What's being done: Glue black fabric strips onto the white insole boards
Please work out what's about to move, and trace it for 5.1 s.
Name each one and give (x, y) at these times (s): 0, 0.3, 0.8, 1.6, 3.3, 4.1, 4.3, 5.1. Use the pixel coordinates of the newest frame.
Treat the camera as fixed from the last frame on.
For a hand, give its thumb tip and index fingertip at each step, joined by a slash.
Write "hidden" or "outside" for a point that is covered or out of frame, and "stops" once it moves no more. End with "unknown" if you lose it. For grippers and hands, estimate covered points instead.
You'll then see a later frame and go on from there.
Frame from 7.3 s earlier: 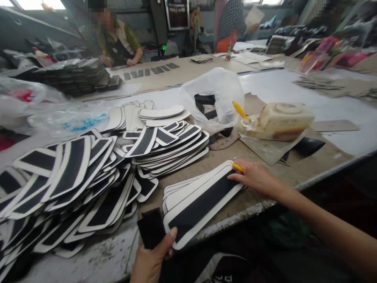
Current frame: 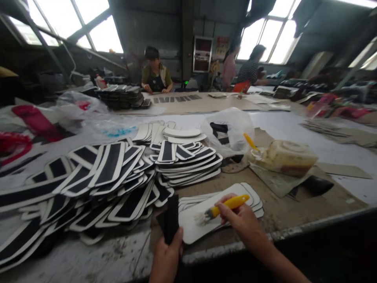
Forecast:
yellow-handled glue brush: (224, 207) (245, 202) (262, 193) (232, 210) (260, 196) (197, 207) (196, 207) (233, 203)
bunch of black fabric strips: (171, 219) (169, 224) (169, 222) (170, 222) (188, 279) (168, 222) (168, 221) hidden
black fabric strip: hidden hidden hidden hidden (253, 219) (214, 221) (214, 221) (222, 218)
left hand: (183, 227)/(180, 252) (184, 228)/(181, 245) (184, 227)/(180, 252) (179, 229)/(180, 249) (206, 274)/outside (184, 223)/(179, 239) (183, 223)/(178, 241) unknown
right hand: (217, 204)/(219, 208) (237, 200)/(239, 201) (255, 192)/(253, 191) (223, 208)/(224, 210) (236, 197)/(239, 203) (197, 217)/(204, 221) (196, 216)/(202, 220) (230, 211)/(232, 214)

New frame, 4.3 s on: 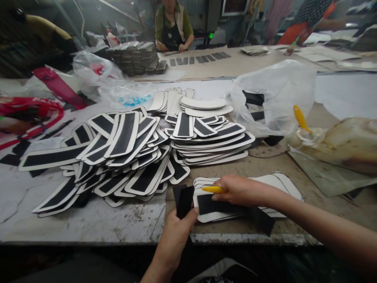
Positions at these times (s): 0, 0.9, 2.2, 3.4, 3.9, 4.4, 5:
yellow-handled glue brush: (215, 189) (264, 195) (268, 181) (266, 180) (315, 172) (345, 210) (307, 185)
bunch of black fabric strips: (184, 200) hidden hidden (179, 200) (178, 206) (177, 212) (172, 202)
white insole board: (239, 200) (239, 200) (239, 200) (228, 203) (237, 203) (251, 223) (237, 204)
black fabric strip: (236, 209) (246, 208) (231, 200) (226, 203) (234, 202) (247, 219) (234, 203)
right hand: (215, 200)/(221, 204) (259, 204)/(261, 207) (261, 185)/(269, 187) (258, 186)/(271, 185) (296, 169)/(301, 182) (314, 204)/(316, 209) (282, 186)/(295, 197)

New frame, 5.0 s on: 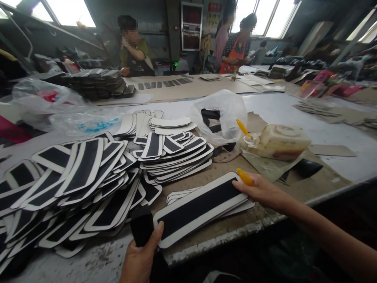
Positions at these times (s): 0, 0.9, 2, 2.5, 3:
yellow-handled glue brush: (247, 179) (246, 183) (239, 181) (243, 180) (249, 175)
left hand: (165, 220)/(161, 221) (160, 227)/(158, 223) (162, 220)/(159, 220) (162, 224)/(159, 223) (161, 216)/(156, 209)
right hand: (232, 184)/(242, 190) (232, 188)/(244, 196) (228, 189)/(238, 193) (231, 189)/(240, 194) (237, 178)/(244, 188)

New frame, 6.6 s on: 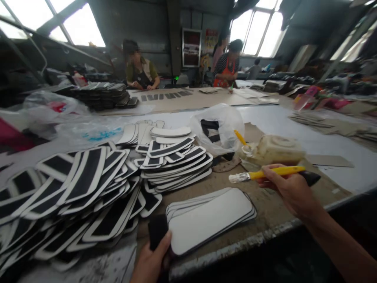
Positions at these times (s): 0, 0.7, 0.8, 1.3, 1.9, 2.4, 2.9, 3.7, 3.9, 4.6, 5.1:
yellow-handled glue brush: (266, 173) (219, 217) (231, 213) (240, 215) (258, 202) (273, 204) (262, 221) (241, 257) (244, 249) (188, 215) (186, 215)
bunch of black fabric strips: (158, 231) (159, 234) (159, 235) (159, 237) (159, 236) (161, 236) (138, 260) (203, 279) outside (151, 246) (153, 243)
black fabric strip: hidden hidden hidden hidden hidden hidden hidden (221, 242) (230, 251) (201, 232) (202, 228)
left hand: (170, 230)/(170, 255) (171, 234)/(169, 258) (171, 234)/(170, 257) (172, 236)/(169, 261) (174, 235)/(171, 256) (175, 235)/(172, 258) (155, 257)/(167, 263) outside outside (172, 242)/(171, 247) (170, 240)/(171, 246)
right hand: (261, 169)/(261, 171) (211, 214)/(216, 216) (223, 210)/(226, 212) (229, 213)/(230, 214) (248, 202)/(249, 202) (261, 203)/(261, 201) unknown

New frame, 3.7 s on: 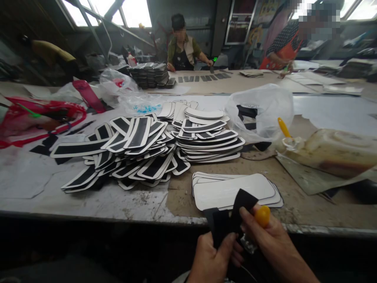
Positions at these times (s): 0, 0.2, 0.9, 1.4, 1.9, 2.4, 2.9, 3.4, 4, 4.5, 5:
yellow-handled glue brush: (261, 220) (266, 215) (214, 180) (210, 181) (209, 183) (208, 183) (209, 183) (262, 187) (261, 188) (269, 180) (264, 189)
bunch of black fabric strips: (219, 226) (214, 232) (180, 192) (181, 191) (180, 188) (185, 185) (189, 188) (176, 190) (175, 190) (178, 189) (178, 189)
white insole board: (233, 193) (233, 193) (233, 193) (233, 193) (233, 193) (233, 193) (233, 193) (226, 197) (224, 200) stops
black fabric strip: (242, 206) (251, 212) (224, 194) (223, 193) (225, 196) (229, 197) (231, 200) (227, 196) (225, 197) (225, 194) (223, 197)
left hand: (236, 233)/(240, 249) (229, 241)/(234, 256) (197, 195)/(195, 199) (195, 194)/(194, 199) (198, 191)/(194, 197) (203, 190)/(196, 196) (203, 190)/(195, 195) (194, 194)/(184, 198) (193, 195)/(186, 197) (194, 195)/(188, 197) (196, 194)/(188, 199)
right hand: (239, 212)/(242, 227) (254, 193)/(253, 203) (210, 189)/(221, 191) (206, 186)/(215, 192) (206, 186)/(212, 193) (208, 187)/(212, 192) (210, 190)/(211, 188) (257, 191)/(260, 196) (259, 188)/(263, 191) (260, 183)/(263, 186) (257, 187)/(257, 187)

